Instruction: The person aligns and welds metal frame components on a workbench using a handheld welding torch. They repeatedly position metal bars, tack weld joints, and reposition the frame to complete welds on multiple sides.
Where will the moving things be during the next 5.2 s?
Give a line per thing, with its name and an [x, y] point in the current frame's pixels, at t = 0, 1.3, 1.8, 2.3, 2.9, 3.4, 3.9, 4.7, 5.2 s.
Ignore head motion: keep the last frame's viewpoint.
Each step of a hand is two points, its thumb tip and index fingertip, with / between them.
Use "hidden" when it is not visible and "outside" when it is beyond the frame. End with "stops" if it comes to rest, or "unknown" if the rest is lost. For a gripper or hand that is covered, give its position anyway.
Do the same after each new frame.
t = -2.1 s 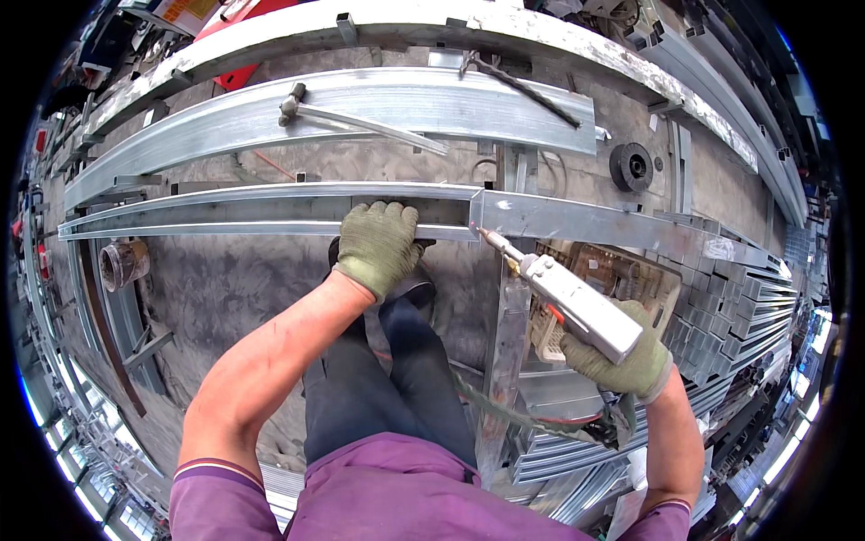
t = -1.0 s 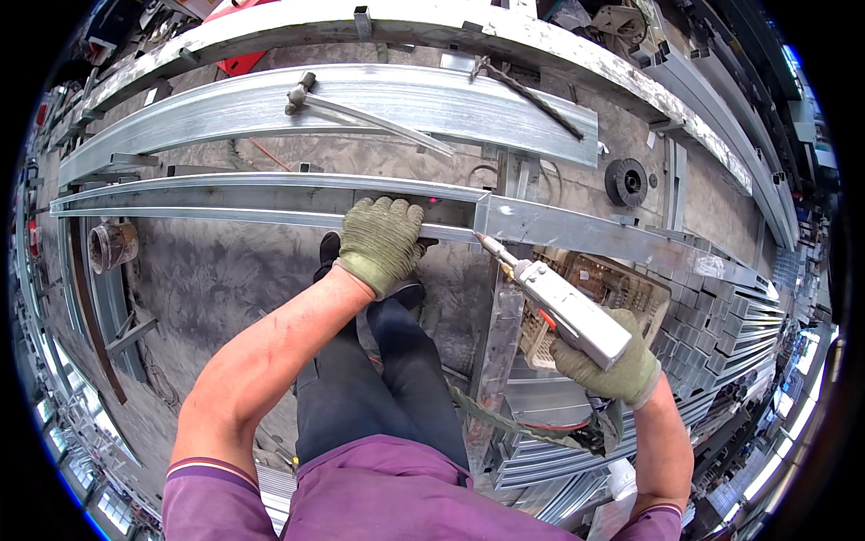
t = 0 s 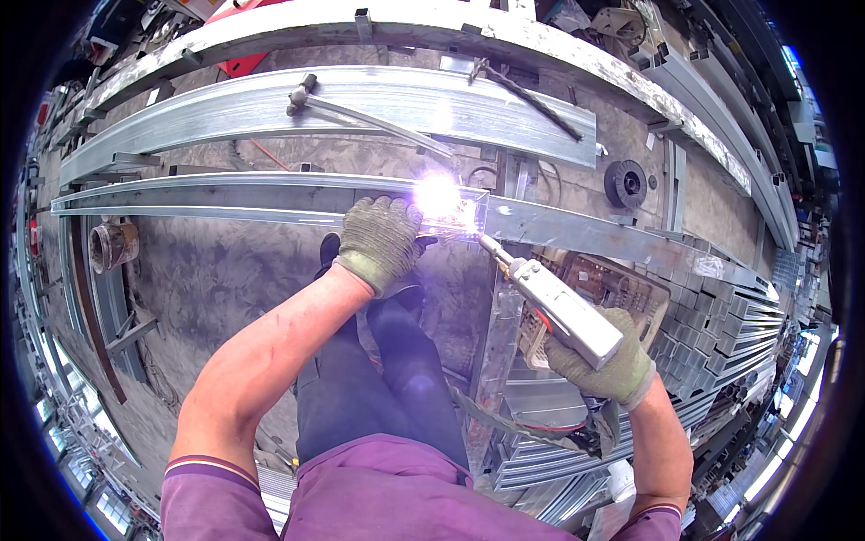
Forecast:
white handheld welding torch: [560, 307] [561, 318] [553, 321] [543, 350] [539, 344] [536, 342] [530, 344] [544, 317] [542, 319]
right hand: [552, 350]/[553, 325] [555, 360]/[559, 339] [548, 361]/[555, 341] [530, 386]/[537, 370] [523, 381]/[528, 368] [520, 377]/[526, 367] [514, 381]/[524, 366] [519, 340]/[528, 331] [519, 340]/[527, 335]

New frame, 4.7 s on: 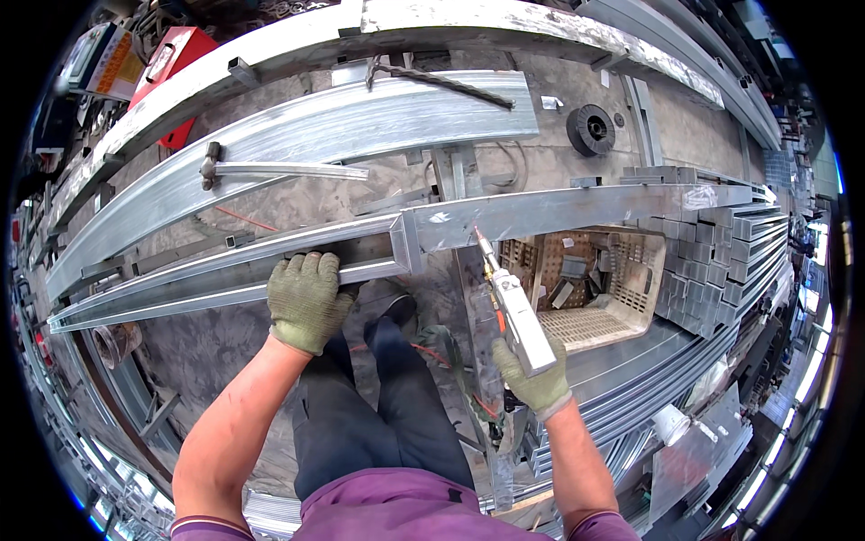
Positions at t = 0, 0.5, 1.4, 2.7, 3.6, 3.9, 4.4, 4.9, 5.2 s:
white handheld welding torch: [519, 318] [517, 320] [253, 296] hidden hidden hidden hidden hidden hidden
left hand: [351, 284]/[334, 265] [350, 287]/[333, 265] [341, 364]/[357, 324] [234, 319]/[231, 313] [147, 306]/[141, 289] [146, 321]/[146, 310] [161, 305]/[173, 307] [189, 294]/[199, 301] [193, 304]/[204, 309]
right hand: [496, 349]/[505, 337] [497, 349]/[505, 340] [268, 354]/[295, 275] [543, 291]/[546, 288] [593, 275]/[604, 281] [575, 267]/[583, 277] [550, 282]/[567, 283] [539, 279]/[550, 278] [530, 273]/[544, 276]

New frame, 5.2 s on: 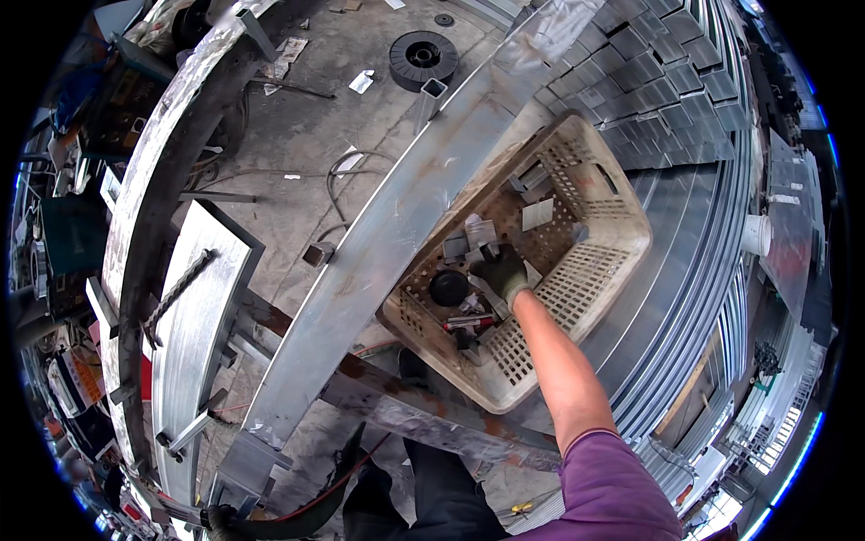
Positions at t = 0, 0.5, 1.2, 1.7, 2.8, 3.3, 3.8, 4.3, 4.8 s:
white handheld welding torch: hidden hidden [187, 483] [221, 529] outside outside outside outside outside
small metal channel bracket: [484, 250] [500, 257] [526, 268] hidden [171, 537] [176, 515] stops
small metal channel bracket: hidden hidden hidden hidden outside [180, 525] stops
small metal channel bracket: hidden hidden hidden hidden outside [177, 538] stops
small metal channel bracket: hidden hidden hidden hidden [163, 540] [169, 518] stops
left hand: [212, 510]/[222, 506] [214, 508]/[229, 506] [238, 495]/[244, 495] outside outside outside outside stops
right hand: [471, 268]/[493, 251] [459, 279]/[449, 252] [517, 288]/[519, 267] outside [171, 540]/[169, 533] [177, 519]/[176, 511] stops

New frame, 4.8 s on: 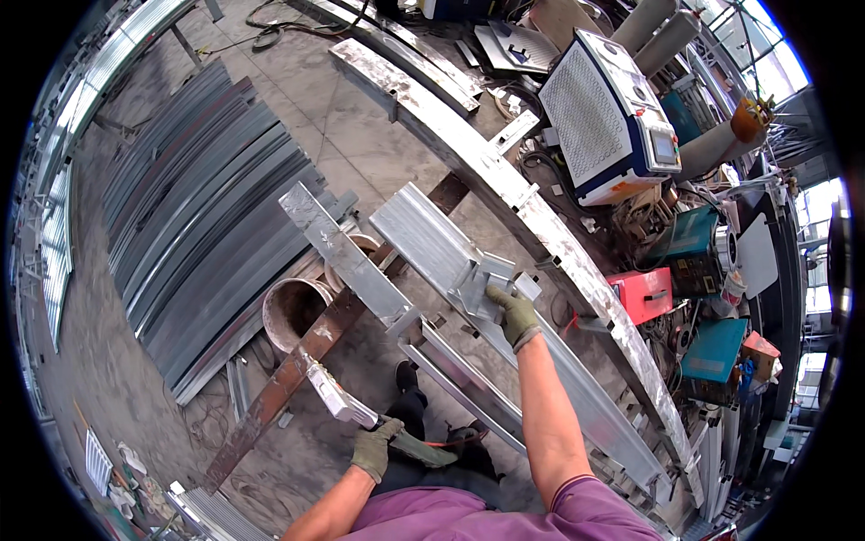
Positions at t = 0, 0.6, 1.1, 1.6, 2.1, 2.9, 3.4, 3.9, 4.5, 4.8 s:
white handheld welding torch: [337, 396] [335, 390] [332, 394] [340, 388] [338, 384] [351, 363] [324, 361] [322, 361] [307, 344] [296, 325]
small metal channel bracket: [492, 281] [500, 317] [499, 313] [515, 321] [521, 346] [533, 375] [443, 314] [425, 324] stops
small metal channel bracket: [484, 285] [491, 321] [482, 315] [489, 314] stops
small metal channel bracket: [497, 272] [520, 295] [518, 293] [530, 300] [528, 327] stops
left hand: [399, 424]/[397, 425] [394, 422]/[393, 422] [395, 426]/[390, 425] [398, 420]/[395, 419] [396, 418]/[393, 417] [407, 401]/[402, 404] [383, 389]/[379, 390] [387, 391]/[383, 394] [364, 366]/[363, 373] [351, 346]/[346, 354]
right hand: [489, 290]/[489, 284] [496, 311]/[508, 314] [503, 311]/[505, 312] [523, 317]/[523, 313] [526, 343]/[525, 341] [545, 381]/[541, 376] [450, 328]/[442, 303] [435, 328]/[418, 316] [411, 338]/[418, 325] [413, 338]/[416, 310]

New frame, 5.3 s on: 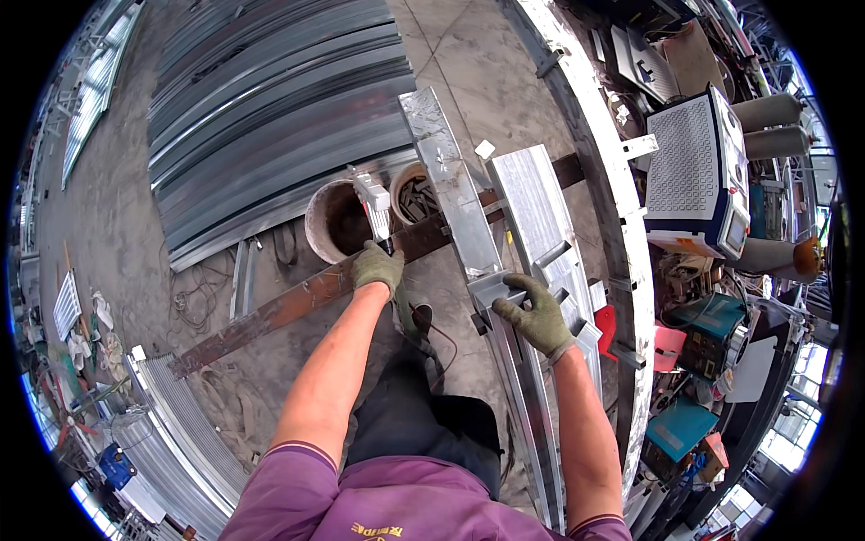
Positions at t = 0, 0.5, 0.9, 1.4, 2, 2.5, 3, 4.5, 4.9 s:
hammer with silver handle: hidden hidden hidden hidden [599, 525] [599, 525] [582, 516] [609, 453] [580, 341]
small metal channel bracket: [503, 298] [497, 299] [490, 295] [480, 278] hidden hidden hidden [462, 268] [490, 275]
left hand: [400, 252]/[372, 251] [428, 277]/[405, 249] [492, 312]/[485, 286] [477, 298]/[473, 278] [410, 234]/[406, 210] [449, 232]/[443, 212] unknown
right hand: [495, 307]/[508, 279] [496, 310]/[505, 281] [516, 353]/[534, 324] [499, 371]/[509, 349] [573, 437]/[577, 431] [565, 518]/[561, 520] [570, 511]/[570, 519] [606, 449]/[611, 443] [573, 352]/[577, 333]

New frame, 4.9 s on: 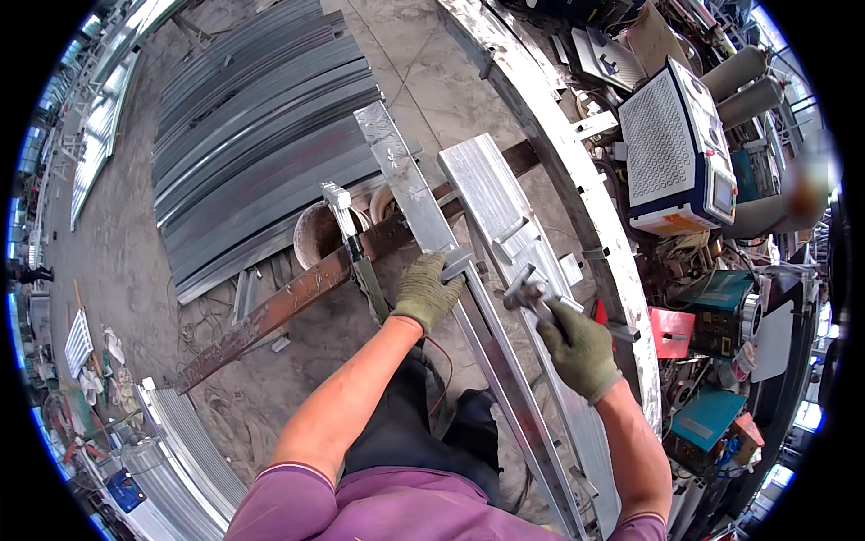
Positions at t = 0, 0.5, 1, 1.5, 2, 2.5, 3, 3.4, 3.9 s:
hammer with silver handle: [543, 310] [497, 276] [496, 253] [493, 271] [485, 277] [520, 277] [489, 267] [494, 264] [540, 349]
left hand: [458, 281]/[443, 264] [465, 284]/[454, 266] [467, 287]/[454, 273] [472, 304]/[444, 267] [467, 316]/[425, 276] [478, 313]/[443, 267] [474, 310]/[442, 270] [474, 305]/[442, 267] [464, 303]/[442, 268]
right hand: [543, 327]/[547, 307] [496, 285]/[501, 265] [498, 266]/[502, 243] [494, 285]/[496, 259] [489, 288]/[489, 263] [518, 286]/[521, 272] [484, 264]/[490, 251] [487, 258]/[495, 249] [508, 365]/[504, 336]

